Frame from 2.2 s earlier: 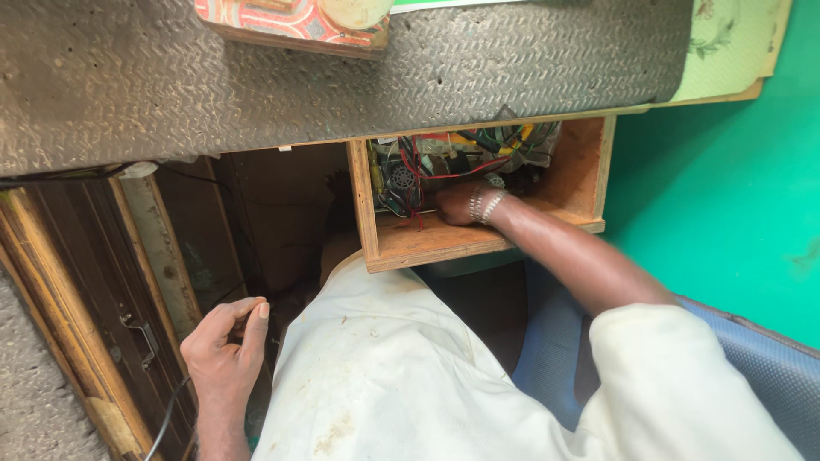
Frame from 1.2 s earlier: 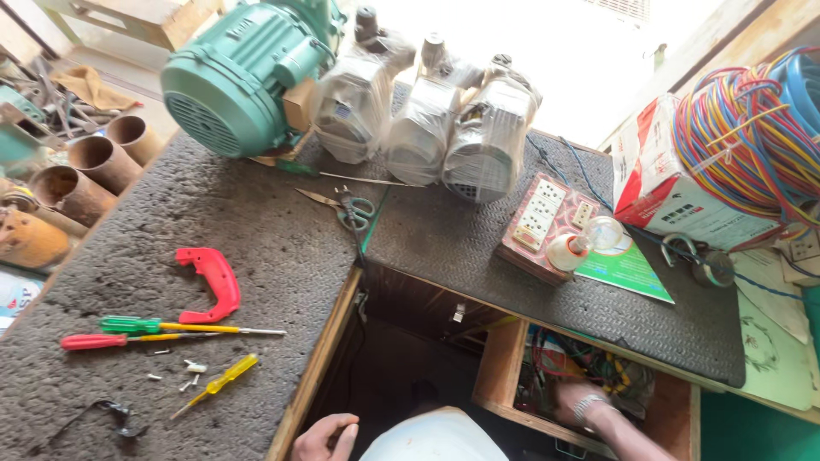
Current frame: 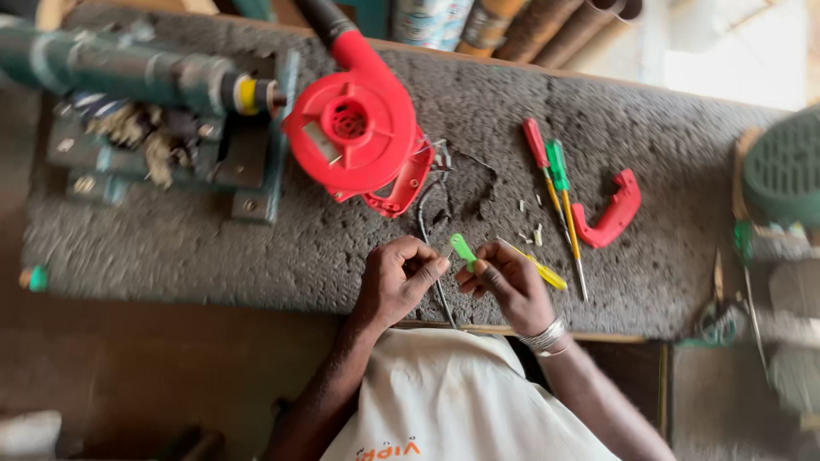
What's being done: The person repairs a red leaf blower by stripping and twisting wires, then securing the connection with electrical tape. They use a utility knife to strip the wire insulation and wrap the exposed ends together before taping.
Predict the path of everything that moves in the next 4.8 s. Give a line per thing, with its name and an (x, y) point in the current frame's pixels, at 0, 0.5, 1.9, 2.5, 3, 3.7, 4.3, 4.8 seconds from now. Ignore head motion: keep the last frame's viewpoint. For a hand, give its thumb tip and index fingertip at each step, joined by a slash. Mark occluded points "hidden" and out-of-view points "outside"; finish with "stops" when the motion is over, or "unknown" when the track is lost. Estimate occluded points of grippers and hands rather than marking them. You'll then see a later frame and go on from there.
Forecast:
green-handled utility knife: (463, 250) (467, 256) (503, 198) (485, 201) (487, 206) (481, 213) (475, 217) (474, 219)
black power cord: (425, 239) (425, 239) (447, 204) (446, 207) stops
left hand: (445, 261)/(435, 263) (444, 241)/(438, 245) (441, 199)/(445, 193) (438, 190)/(444, 194) stops
right hand: (483, 265)/(477, 264) (470, 267)/(457, 248) (504, 188)/(483, 184) (474, 197)/(468, 189) (470, 201)/(468, 196) (466, 207)/(472, 204) (463, 207)/(468, 205) (460, 211)/(467, 206)

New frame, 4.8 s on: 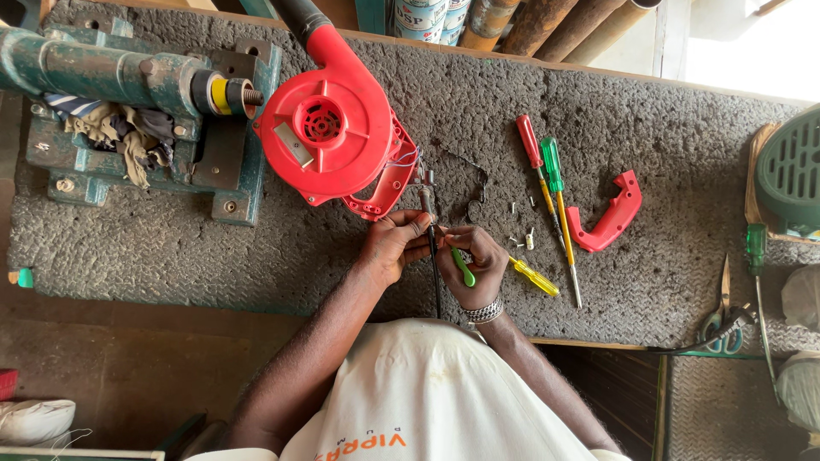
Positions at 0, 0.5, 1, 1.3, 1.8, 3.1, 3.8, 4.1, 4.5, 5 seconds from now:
green-handled utility knife: (457, 257) (458, 260) (457, 264) (458, 264) (458, 269) (460, 276) (461, 278) (474, 275) (493, 227) (470, 237)
right hand: (444, 247)/(451, 243) (444, 249)/(452, 248) (445, 250)/(453, 252) (444, 252)/(453, 253) (445, 255)/(454, 256) (446, 261)/(455, 263) (446, 263)/(456, 267) (456, 258)/(463, 265) (473, 216)/(474, 209) (450, 224)/(454, 215)

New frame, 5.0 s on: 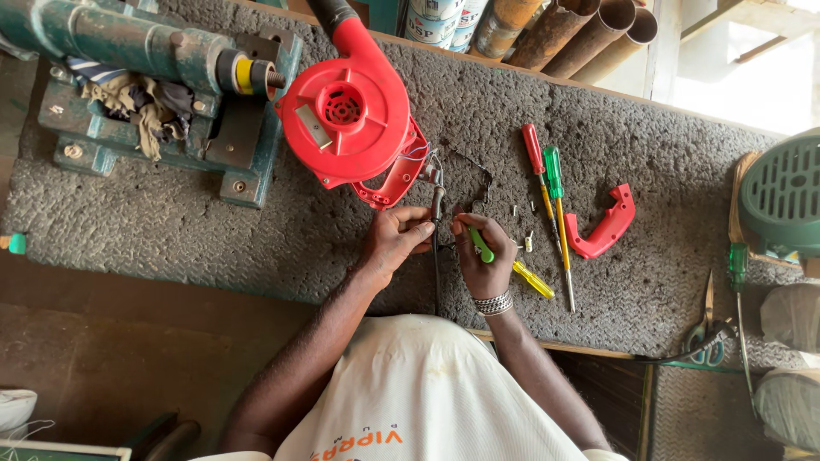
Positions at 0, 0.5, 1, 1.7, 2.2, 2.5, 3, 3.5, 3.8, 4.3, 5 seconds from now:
green-handled utility knife: (477, 239) (484, 201) stops
left hand: (432, 226)/(436, 217) (431, 232)/(435, 221) (433, 235)/(432, 218) (430, 235)/(430, 220) (429, 237)/(429, 225) (425, 234)/(429, 226) (431, 233)/(431, 221) (430, 234)/(434, 218) (433, 235)/(435, 221) (434, 233)/(439, 215) (441, 243)/(444, 212)
right hand: (457, 226)/(461, 217) (458, 252)/(453, 234) (432, 256)/(437, 246) (432, 253)/(440, 246) (435, 255)/(437, 244) (430, 255)/(425, 249) (436, 250)/(433, 243) (436, 248)/(438, 240) (435, 247)/(435, 244) (445, 245)/(438, 247) (451, 244)/(445, 238)

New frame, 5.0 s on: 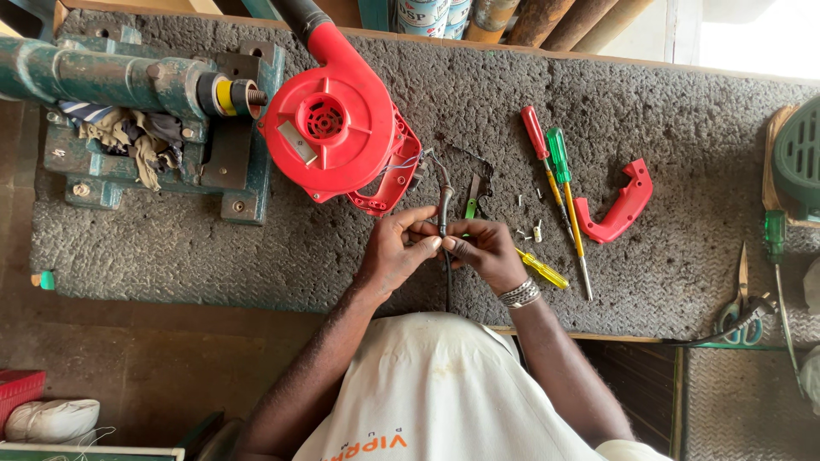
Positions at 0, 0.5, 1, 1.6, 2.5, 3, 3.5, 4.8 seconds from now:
left hand: (437, 241)/(438, 209) (449, 239)/(441, 202) (445, 239)/(435, 204) (443, 243)/(437, 213) (439, 241)/(430, 207) (431, 235)/(434, 216) (433, 233)/(433, 228) (431, 232)/(431, 226)

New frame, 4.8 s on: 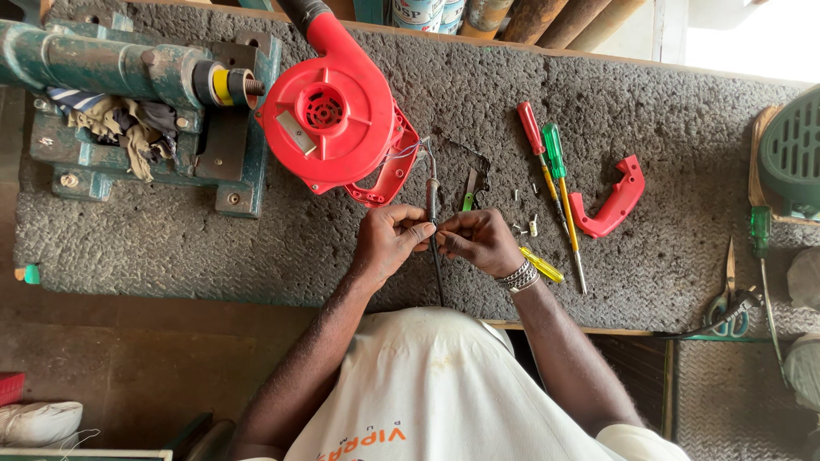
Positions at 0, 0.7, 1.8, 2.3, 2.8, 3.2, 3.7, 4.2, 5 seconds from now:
black power cord: (433, 230) (440, 192) (433, 193) (430, 196) (431, 196) (430, 203) (425, 213) stops
left hand: (430, 226)/(430, 221) (433, 177)/(434, 177) (434, 179)/(430, 176) (432, 180)/(427, 174) (432, 179)/(429, 174) (429, 193)/(418, 195) (422, 212)/(415, 210) (419, 215)/(413, 209) (416, 213)/(412, 206)
right hand: (442, 237)/(437, 232) (454, 192)/(446, 193) (441, 194)/(437, 193) (441, 203)/(437, 202) (439, 199)/(434, 197) (437, 204)/(434, 202) (434, 215)/(433, 209) (432, 220)/(425, 209) (425, 228)/(425, 208)

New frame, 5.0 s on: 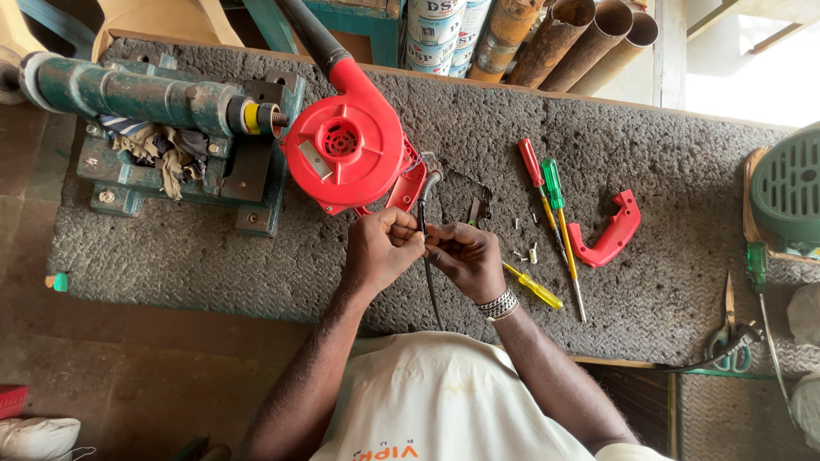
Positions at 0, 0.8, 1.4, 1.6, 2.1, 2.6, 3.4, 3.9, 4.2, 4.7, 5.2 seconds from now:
left hand: (420, 237)/(416, 231) (419, 231)/(418, 221) (420, 231)/(413, 227) (418, 230)/(412, 228) (422, 222)/(417, 223) (420, 222)/(412, 227) (422, 217)/(423, 222) (424, 215)/(420, 212) (422, 217)/(418, 210) (419, 210)/(420, 214) (417, 214)/(418, 218)
right hand: (428, 251)/(429, 233) (429, 249)/(430, 233) (424, 251)/(425, 233) (423, 252)/(425, 234) (426, 251)/(429, 236) (424, 252)/(424, 236) (437, 231)/(432, 226) stops

